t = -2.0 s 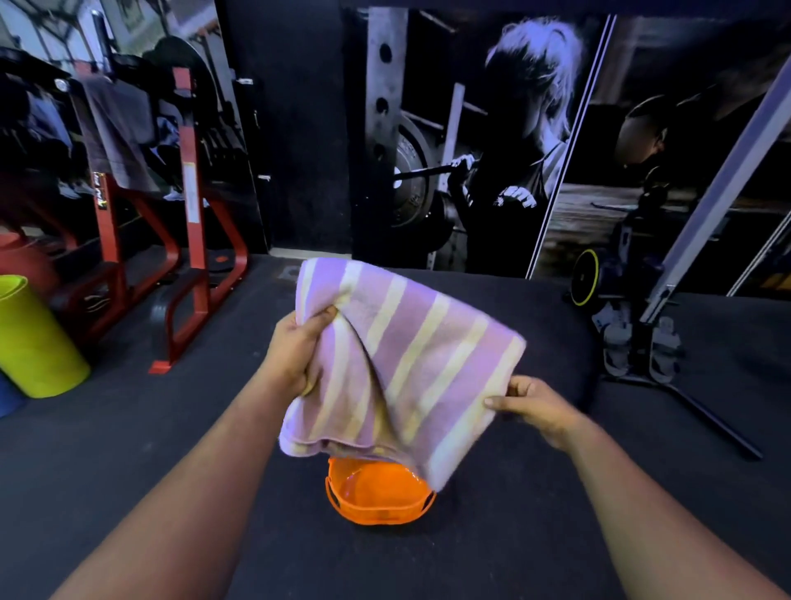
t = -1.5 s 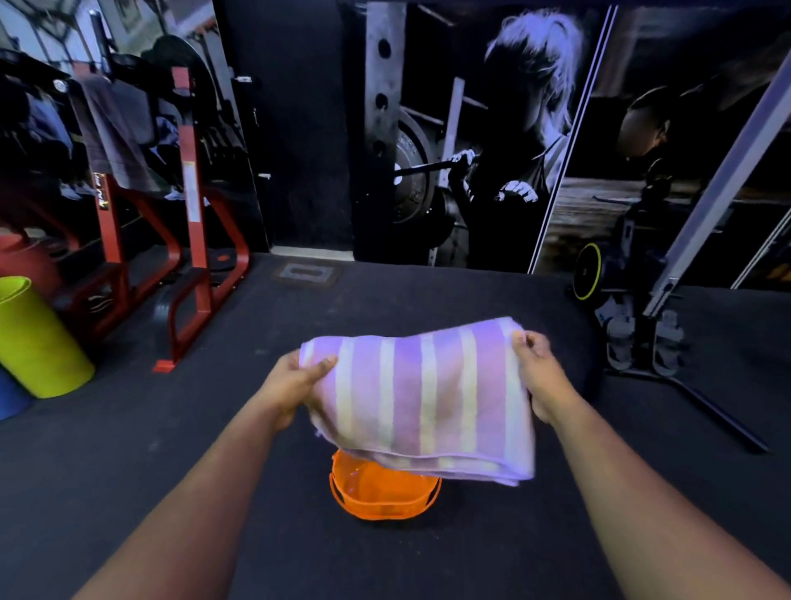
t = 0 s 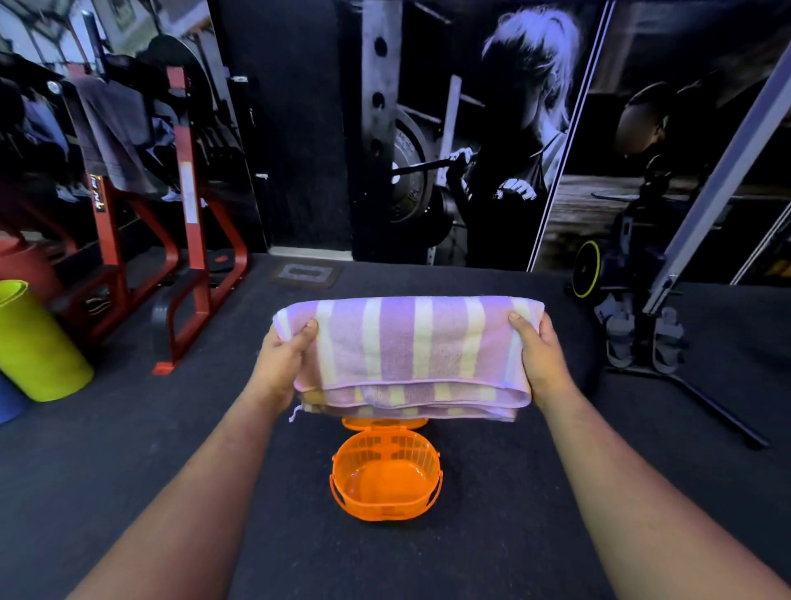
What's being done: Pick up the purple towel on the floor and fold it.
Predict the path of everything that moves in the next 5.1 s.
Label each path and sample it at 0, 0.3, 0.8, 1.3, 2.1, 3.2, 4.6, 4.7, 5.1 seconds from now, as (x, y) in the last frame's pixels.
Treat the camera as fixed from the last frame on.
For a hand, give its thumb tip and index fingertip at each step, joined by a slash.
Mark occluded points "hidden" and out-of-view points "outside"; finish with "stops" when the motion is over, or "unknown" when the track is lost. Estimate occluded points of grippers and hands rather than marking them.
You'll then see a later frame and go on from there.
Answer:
purple and white striped towel: (408, 356) (408, 363) (388, 378) (395, 377) (388, 380) (381, 344) (383, 471) (384, 480) (388, 481)
left hand: (316, 326)/(316, 321) (306, 314)/(313, 317) (390, 311)/(381, 312) (334, 335)/(335, 352) (373, 391)/(359, 323) (334, 321)/(354, 338) (370, 459)/(371, 463) (371, 470)/(369, 472) (385, 481)/(380, 464)
right hand: (512, 318)/(515, 311) (517, 317)/(520, 324) (412, 385)/(416, 322) (411, 359)/(414, 347) (420, 391)/(427, 355) (396, 336)/(398, 334) (390, 460)/(398, 461) (390, 468)/(401, 468) (394, 477)/(396, 465)

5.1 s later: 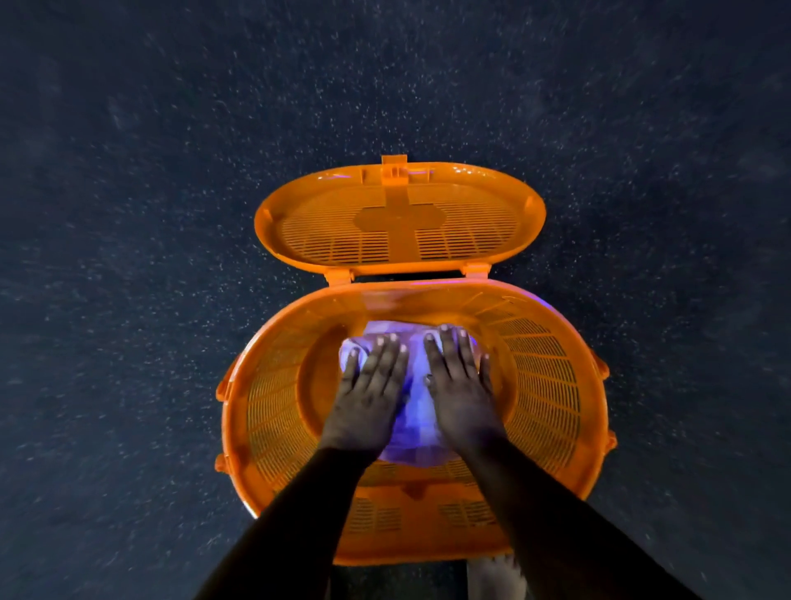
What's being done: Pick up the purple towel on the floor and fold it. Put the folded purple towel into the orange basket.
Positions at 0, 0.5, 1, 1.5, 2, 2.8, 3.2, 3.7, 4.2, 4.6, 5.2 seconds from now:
purple and white striped towel: (414, 393) (400, 402) stops
left hand: (406, 396)/(389, 346) (412, 414)/(386, 361) outside/(204, 483) unknown
right hand: (431, 379)/(433, 338) (422, 374)/(433, 335) outside/(570, 442) unknown

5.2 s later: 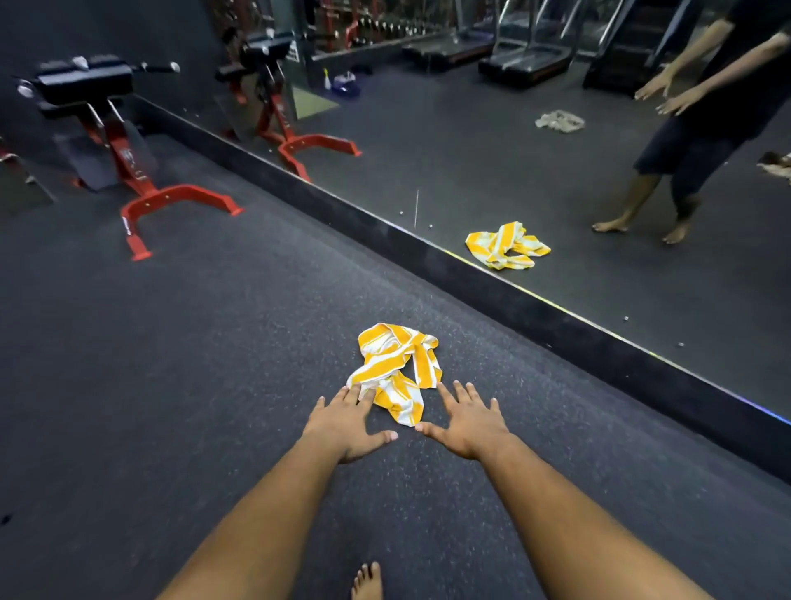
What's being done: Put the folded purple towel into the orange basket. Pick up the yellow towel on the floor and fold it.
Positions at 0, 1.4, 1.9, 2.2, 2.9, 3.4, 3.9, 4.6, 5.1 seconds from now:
yellow and white striped towel: (395, 369) (393, 368) (395, 339) (403, 330) (393, 460) outside hidden hidden hidden
left hand: (394, 424)/(369, 378) (373, 411)/(364, 397) (376, 362)/(366, 347) (380, 327)/(371, 306) (373, 415)/(425, 372) outside unknown
right hand: (415, 417)/(441, 375) (401, 403)/(400, 404) (396, 351)/(400, 355) (415, 309)/(420, 317) (468, 438)/(473, 455) outside unknown

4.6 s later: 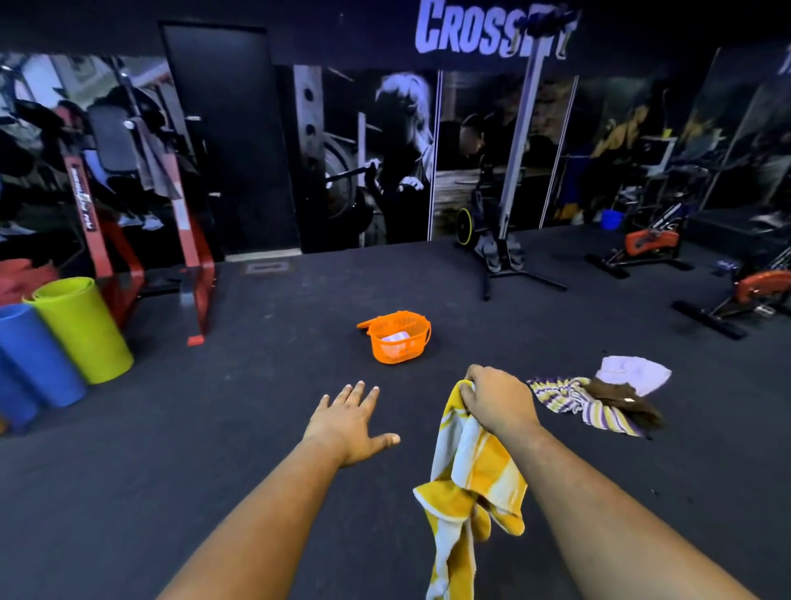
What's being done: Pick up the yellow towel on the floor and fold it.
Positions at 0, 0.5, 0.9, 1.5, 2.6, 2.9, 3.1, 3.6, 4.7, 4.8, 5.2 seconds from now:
yellow and white striped towel: (467, 489) (472, 356) (462, 309) (453, 270) (442, 246) (444, 245) (449, 245) (451, 245) (449, 242) (448, 242) (460, 239)
left hand: (400, 428)/(377, 378) (435, 325)/(411, 299) (431, 288)/(410, 270) (430, 254)/(409, 243) (429, 226)/(432, 227) (434, 221)/(435, 221) (434, 222)/(436, 220) (431, 220)/(433, 218) (431, 216)/(431, 219) (429, 216)/(425, 222) (433, 231)/(423, 230)
right hand: (465, 375)/(469, 377) (473, 291)/(476, 295) (459, 259)/(462, 262) (446, 235)/(448, 238) (445, 226)/(447, 226) (441, 222)/(444, 228) (439, 219)/(443, 223) (441, 218)/(446, 216) (438, 220)/(437, 220) (440, 215)/(439, 218) (444, 211)/(444, 213)

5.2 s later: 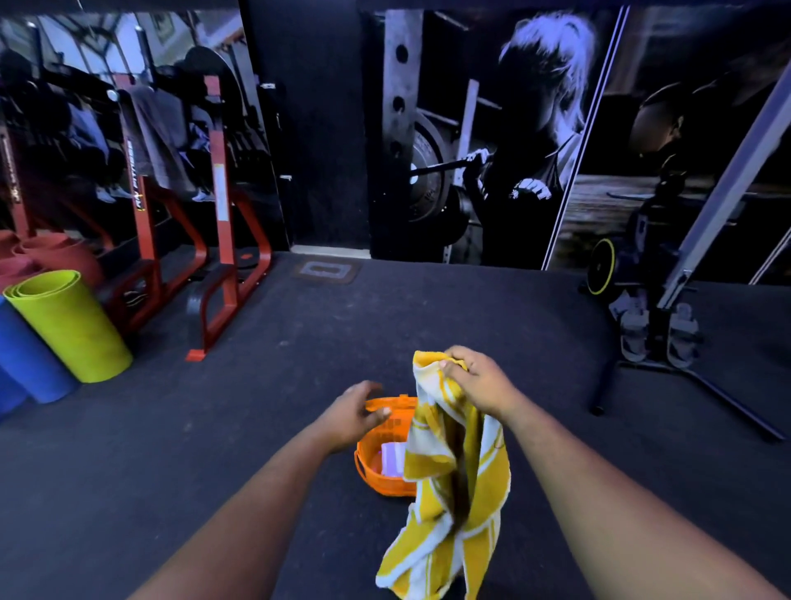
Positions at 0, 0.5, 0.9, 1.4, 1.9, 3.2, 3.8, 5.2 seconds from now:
yellow and white striped towel: (451, 476) (436, 451) (427, 468) (394, 466) (378, 482) (400, 488) (391, 492) (390, 479)
left hand: (394, 412)/(385, 391) (373, 407)/(370, 408) (390, 388)/(384, 371) (339, 371)/(336, 382) (406, 395)/(402, 391) (362, 381)/(364, 394) (392, 389)/(400, 397) (367, 381)/(356, 378)
right hand: (441, 364)/(440, 372) (468, 344)/(466, 351) (447, 371)/(448, 375) (465, 401)/(465, 400) (413, 417)/(408, 410) (446, 408)/(430, 393) (405, 398)/(407, 396) (475, 388)/(484, 385)

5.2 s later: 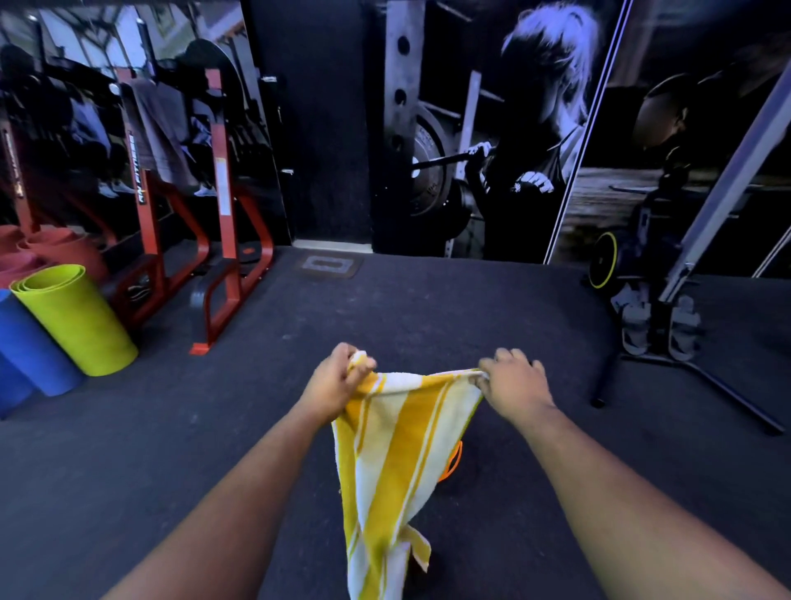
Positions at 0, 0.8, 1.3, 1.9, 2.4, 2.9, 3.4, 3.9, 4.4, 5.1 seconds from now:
yellow and white striped towel: (393, 464) (410, 432) (409, 430) (413, 413) (388, 459) (402, 431) (416, 430) (412, 436) (394, 422) (399, 440)
left hand: (371, 370)/(360, 366) (340, 333)/(340, 341) (397, 361)/(385, 363) (416, 442)/(409, 401) (402, 372)/(405, 363) (382, 403)/(374, 407) (364, 340)/(365, 335) (359, 360)/(351, 364) (346, 345)/(310, 325) (333, 356)/(303, 341)
right hand: (477, 376)/(485, 374) (487, 333)/(486, 327) (474, 319)/(481, 308) (426, 335)/(427, 320) (429, 383)/(426, 395) (443, 345)/(441, 342) (463, 358)/(461, 357) (462, 341)/(462, 338) (479, 358)/(492, 338) (478, 357)/(483, 335)

